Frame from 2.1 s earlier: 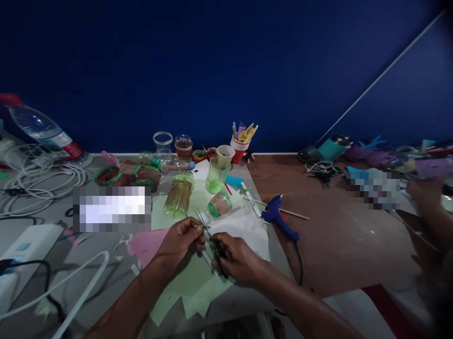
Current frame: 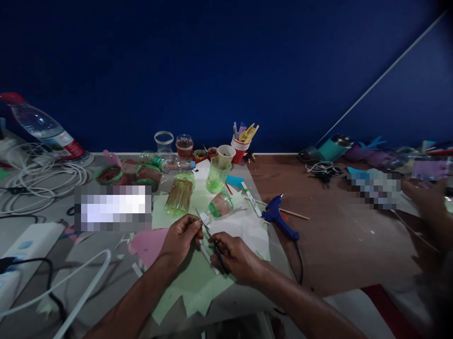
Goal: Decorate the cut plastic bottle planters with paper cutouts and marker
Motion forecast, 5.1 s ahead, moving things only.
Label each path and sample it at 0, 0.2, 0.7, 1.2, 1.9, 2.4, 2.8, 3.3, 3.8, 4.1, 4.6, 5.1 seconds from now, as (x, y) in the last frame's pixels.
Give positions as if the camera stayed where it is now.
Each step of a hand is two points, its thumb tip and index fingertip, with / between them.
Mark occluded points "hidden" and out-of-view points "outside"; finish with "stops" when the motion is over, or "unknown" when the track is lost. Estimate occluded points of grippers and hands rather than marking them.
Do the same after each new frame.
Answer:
black-handled scissors: (212, 241) (213, 241) (213, 240) (212, 240) (213, 243) (212, 243) (212, 242) (212, 242) (216, 233) (215, 232) (216, 232) (220, 240)
tiny paper cutout: (200, 220) (200, 221) (201, 221) (195, 218) (202, 223) (200, 223) (200, 223) (197, 221) (192, 218) (190, 217) stops
left hand: (203, 221)/(200, 228) (201, 220)/(199, 228) (205, 224)/(201, 227) (198, 220)/(195, 224) (204, 230)/(199, 234) (204, 230)/(200, 234) (203, 229)/(199, 233) (200, 227)/(197, 231) (196, 220)/(193, 225) (195, 220)/(190, 224) (187, 216)/(185, 220) (191, 220)/(189, 224)
right hand: (213, 258)/(210, 248) (213, 258)/(211, 248) (214, 256)/(210, 245) (213, 257)/(211, 246) (214, 261)/(211, 247) (213, 261)/(211, 250) (213, 261)/(210, 250) (212, 260)/(210, 250) (219, 248)/(216, 234) (222, 244)/(218, 228) (225, 247)/(219, 233) (231, 229)/(224, 219)

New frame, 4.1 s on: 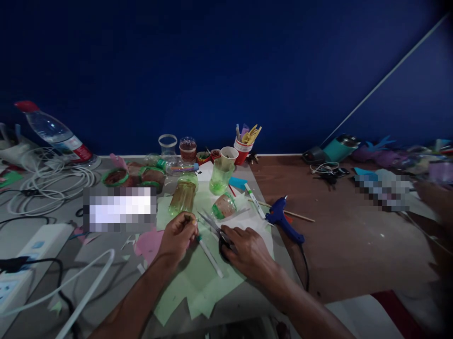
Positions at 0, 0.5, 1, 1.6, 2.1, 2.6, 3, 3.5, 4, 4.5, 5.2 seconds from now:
black-handled scissors: (219, 234) (220, 235) (224, 243) stops
small bottle-top planter with green rim and white cap: (223, 207) (223, 207) (223, 207) (223, 207) (223, 207) (222, 207) (228, 202) (217, 219) (211, 210) (208, 209) (197, 205)
tiny paper cutout: (194, 219) (189, 218) (191, 220) (202, 228) (218, 240) (259, 201) (265, 202) (238, 206) (229, 204) (230, 207) (218, 217)
left hand: (198, 222)/(194, 226) (191, 218)/(188, 222) (195, 222)/(193, 226) (205, 230)/(202, 233) (219, 244)/(214, 248) (227, 227)/(222, 210) (234, 213)/(225, 195) (211, 212)/(228, 216) (219, 223)/(214, 203) (211, 216)/(214, 206) (215, 219)/(207, 208)
right hand: (226, 246)/(222, 231) (229, 249)/(223, 235) (235, 231)/(227, 221) (235, 243)/(225, 232) (225, 248)/(214, 248) (262, 204)/(260, 205) (267, 208)/(265, 207) (240, 216)/(242, 221) (233, 206)/(230, 209) (233, 209)/(230, 211) (220, 217)/(219, 220)

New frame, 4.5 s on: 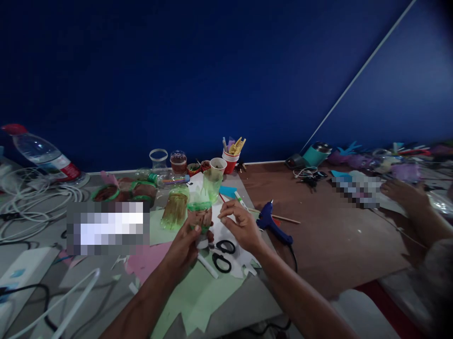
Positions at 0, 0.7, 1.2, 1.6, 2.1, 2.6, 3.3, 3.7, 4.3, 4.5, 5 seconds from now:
small bottle-top planter with green rim and white cap: (200, 219) (189, 216) (185, 211) (201, 214) (197, 211) (196, 211) (192, 207) (190, 206) (195, 209) (196, 210) (198, 211)
tiny paper cutout: (219, 216) (209, 226) hidden hidden hidden hidden hidden hidden (208, 222) (210, 220) (208, 224)
left hand: (202, 225)/(205, 216) (206, 228)/(199, 218) (197, 222)/(184, 204) (203, 227)/(198, 208) (192, 224)/(185, 202) (189, 223)/(185, 204) (188, 222)/(183, 204) (185, 217)/(180, 203) (188, 222)/(186, 207) (190, 224)/(190, 210) (198, 226)/(200, 218)
right hand: (222, 217)/(219, 219) (212, 226)/(211, 229) (220, 224)/(215, 227) (223, 221)/(220, 223) (223, 220)/(221, 223) (217, 223)/(216, 225) (211, 223)/(213, 223) (200, 238)/(194, 232) (213, 221)/(208, 225) (216, 219)/(212, 221) (214, 225)/(208, 229)

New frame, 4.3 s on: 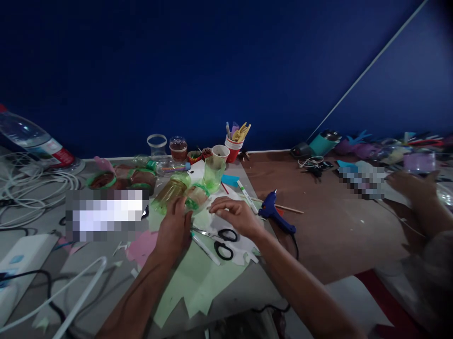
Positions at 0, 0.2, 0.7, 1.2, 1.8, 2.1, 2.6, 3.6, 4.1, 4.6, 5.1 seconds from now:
black-handled scissors: (218, 239) (218, 239) (218, 239) (218, 239) (218, 239) (210, 234) (213, 237) (195, 235) (194, 235) (213, 224) (212, 223)
tiny paper cutout: (210, 211) (212, 210) (210, 214) (207, 218) (202, 214) (194, 208) (189, 203) (187, 202) (188, 201) (187, 202) (181, 204)
left hand: (189, 211)/(187, 195) (191, 213)/(191, 199) (199, 215)/(201, 207) (202, 219)/(204, 216) (202, 217)/(202, 211) (193, 212)/(194, 204) (188, 207)/(187, 201) (192, 208)/(187, 204) (192, 210)/(187, 204) (188, 208)/(184, 201) (186, 207)/(179, 202)
right hand: (215, 210)/(210, 215) (218, 208)/(213, 210) (216, 214)/(210, 219) (215, 218)/(208, 225) (218, 217)/(211, 215) (213, 239)/(209, 233) (227, 245)/(219, 238) (212, 245)/(202, 230) (206, 245)/(194, 231) (214, 235)/(202, 217) (209, 235)/(205, 220)

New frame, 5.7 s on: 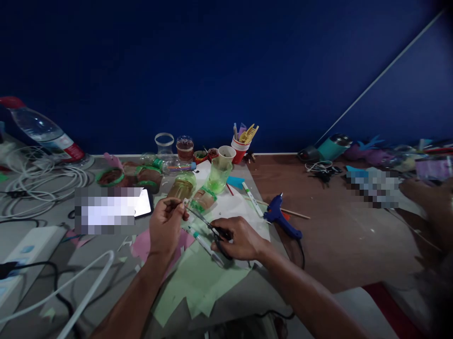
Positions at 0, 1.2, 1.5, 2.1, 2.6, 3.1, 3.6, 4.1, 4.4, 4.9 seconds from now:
tiny paper cutout: (185, 202) (197, 210) (197, 210) (193, 208) (196, 208) (197, 209) (190, 207) (195, 208) stops
left hand: (184, 204)/(178, 202) (199, 211)/(190, 207) (198, 210)/(190, 206) (195, 209)/(187, 206) (196, 208)/(192, 208) (198, 210)/(196, 215) (191, 204)/(190, 210) (197, 209)/(195, 213) stops
right hand: (214, 245)/(215, 240) (212, 240)/(210, 235) (211, 239)/(210, 234) (210, 240)/(209, 235) (210, 237)/(209, 234) (209, 239)/(209, 236) (208, 242)/(207, 238) (209, 240)/(208, 236) (209, 240)/(209, 238) (209, 243)/(206, 234)

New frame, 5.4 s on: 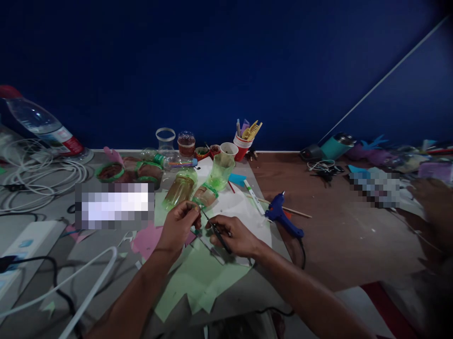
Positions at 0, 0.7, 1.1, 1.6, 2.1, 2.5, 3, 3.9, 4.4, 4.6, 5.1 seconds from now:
black-handled scissors: (213, 227) (213, 226) (212, 225) (214, 223) (210, 222) (210, 221) (210, 221) (208, 220) (210, 222) (214, 217) (208, 220)
right hand: (210, 240)/(208, 233) (209, 237)/(207, 233) (209, 238)/(208, 232) (211, 235)/(208, 226) (210, 236)/(208, 225) (212, 235)/(209, 227) (210, 236)/(209, 225) (212, 235)/(211, 227) (213, 234)/(211, 228) (213, 231)/(211, 220) (209, 238)/(210, 227)

